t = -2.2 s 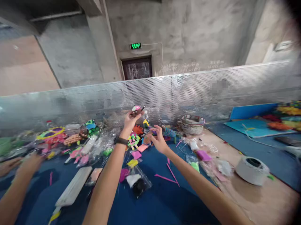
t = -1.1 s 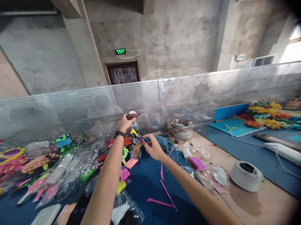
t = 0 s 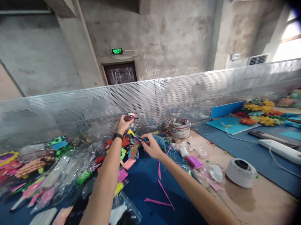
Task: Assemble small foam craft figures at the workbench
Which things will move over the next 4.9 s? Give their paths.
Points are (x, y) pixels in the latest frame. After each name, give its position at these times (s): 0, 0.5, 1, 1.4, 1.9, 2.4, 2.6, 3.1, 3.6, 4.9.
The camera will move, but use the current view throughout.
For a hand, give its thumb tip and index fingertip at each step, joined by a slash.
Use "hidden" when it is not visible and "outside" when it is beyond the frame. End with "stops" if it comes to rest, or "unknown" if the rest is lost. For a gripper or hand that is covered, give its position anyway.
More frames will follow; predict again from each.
small black clay lump: hidden hidden hidden hidden hidden (146, 179) (150, 187) (146, 195) (150, 189) hidden
left hand: (133, 120)/(128, 116) (132, 121)/(126, 118) (132, 121)/(128, 117) (131, 121)/(126, 118) (115, 131)/(111, 127) (130, 174)/(132, 178) (121, 179)/(122, 178) (116, 187)/(120, 183) (121, 186)/(122, 182) (133, 176)/(134, 174)
right hand: (143, 142)/(142, 138) (142, 143)/(141, 140) (143, 143)/(141, 140) (142, 144)/(141, 141) (140, 146)/(139, 146) (142, 186)/(142, 186) (144, 189)/(146, 190) (140, 207)/(138, 201) (141, 200)/(146, 198) (130, 120)/(133, 117)

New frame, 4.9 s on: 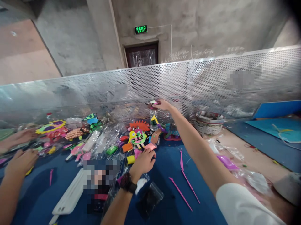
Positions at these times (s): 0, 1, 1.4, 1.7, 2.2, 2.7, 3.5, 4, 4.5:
brown clay figure with white and pink top: (153, 104) (154, 97) (157, 102) (166, 144) (162, 151) (153, 148) (160, 152) (156, 151) (154, 149)
left hand: (154, 159)/(156, 158) (155, 159)/(155, 158) (153, 149)/(154, 148) (159, 148)/(156, 140) (162, 152)/(162, 147) (154, 150)/(154, 148) (163, 155)/(162, 150) (160, 153)/(158, 147) (155, 151)/(154, 144)
right hand: (153, 106)/(156, 104) (152, 99)/(155, 97) (159, 100)/(156, 100) (170, 136)/(166, 142) (167, 152)/(163, 147) (167, 154)/(162, 158) (167, 155)/(170, 165) (168, 155)/(166, 160) (163, 155)/(162, 155)

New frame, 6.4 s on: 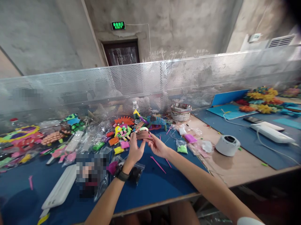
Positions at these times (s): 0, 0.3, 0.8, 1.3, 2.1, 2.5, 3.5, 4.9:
brown clay figure with white and pink top: (143, 134) (141, 134) (140, 137) (143, 139) (150, 134) stops
clear bag of black clay: (135, 173) (135, 173) (135, 173) (135, 173) (135, 173) (135, 173) (135, 173) (145, 154)
left hand: (146, 140)/(141, 130) (141, 136)/(142, 134) (140, 137)/(137, 141) (142, 142)/(142, 137) (139, 150)/(140, 144) (140, 147)/(142, 144) (133, 169)/(133, 169) (149, 146)/(146, 146)
right hand: (150, 133)/(147, 137) (149, 131)/(148, 140) (147, 133)/(145, 140) (148, 140)/(147, 133) (154, 139)/(151, 132) (157, 139)/(152, 130) (159, 146)/(157, 145) (150, 152)/(149, 150)

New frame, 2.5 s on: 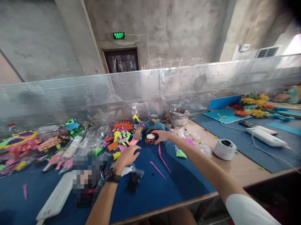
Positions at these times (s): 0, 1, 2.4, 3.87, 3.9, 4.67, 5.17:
clear bag of black clay: (135, 179) (135, 179) (144, 159) (151, 157) (152, 156) (148, 151) (149, 154)
left hand: (140, 152)/(142, 149) (133, 175)/(133, 175) (148, 151)/(146, 151) (147, 147)/(146, 145) (147, 147)/(146, 145) (146, 146)/(146, 143) (144, 146)/(147, 142)
right hand: (156, 144)/(151, 135) (158, 151)/(156, 150) (149, 157)/(149, 155) (151, 145)/(151, 147) (152, 144)/(152, 146) (151, 149)/(153, 153) (148, 150)/(148, 154)

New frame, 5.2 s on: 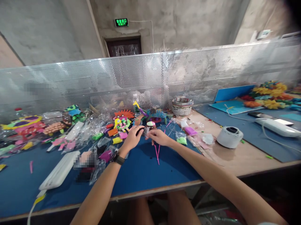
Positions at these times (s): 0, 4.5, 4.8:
left hand: (143, 130)/(146, 128) (132, 131)/(129, 137) (137, 128)/(135, 135)

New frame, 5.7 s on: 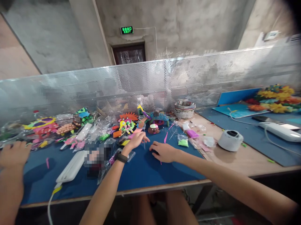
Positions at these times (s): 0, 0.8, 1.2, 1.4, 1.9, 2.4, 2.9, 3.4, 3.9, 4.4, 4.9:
small black clay lump: (155, 152) (158, 153) (160, 153) (163, 152) (174, 158) (178, 156) (183, 167) (166, 153) (152, 141) (148, 150) (150, 147)
pink sculpting tool: (164, 154) (182, 152) (176, 145) stops
thin metal wire: (144, 142) (130, 146) (130, 150) (123, 152) (138, 154) (141, 158) stops
left hand: (145, 133)/(147, 140) (135, 137)/(135, 142) (134, 149)/(134, 156) (126, 147)/(126, 153) (139, 153)/(134, 157) (143, 148)/(140, 150) (153, 147)/(148, 151) (154, 134)/(157, 138) (133, 134)/(131, 137) (124, 136)/(125, 137) (134, 134)/(132, 138)
right hand: (154, 153)/(152, 150) (169, 145)/(165, 147) (155, 157)/(154, 158) (159, 155)/(158, 156) (167, 162)/(165, 162) (171, 160)/(171, 162) (175, 170)/(173, 171) (157, 135)/(154, 133) (149, 140)/(144, 137) (145, 151)/(139, 151) (147, 148)/(142, 149)

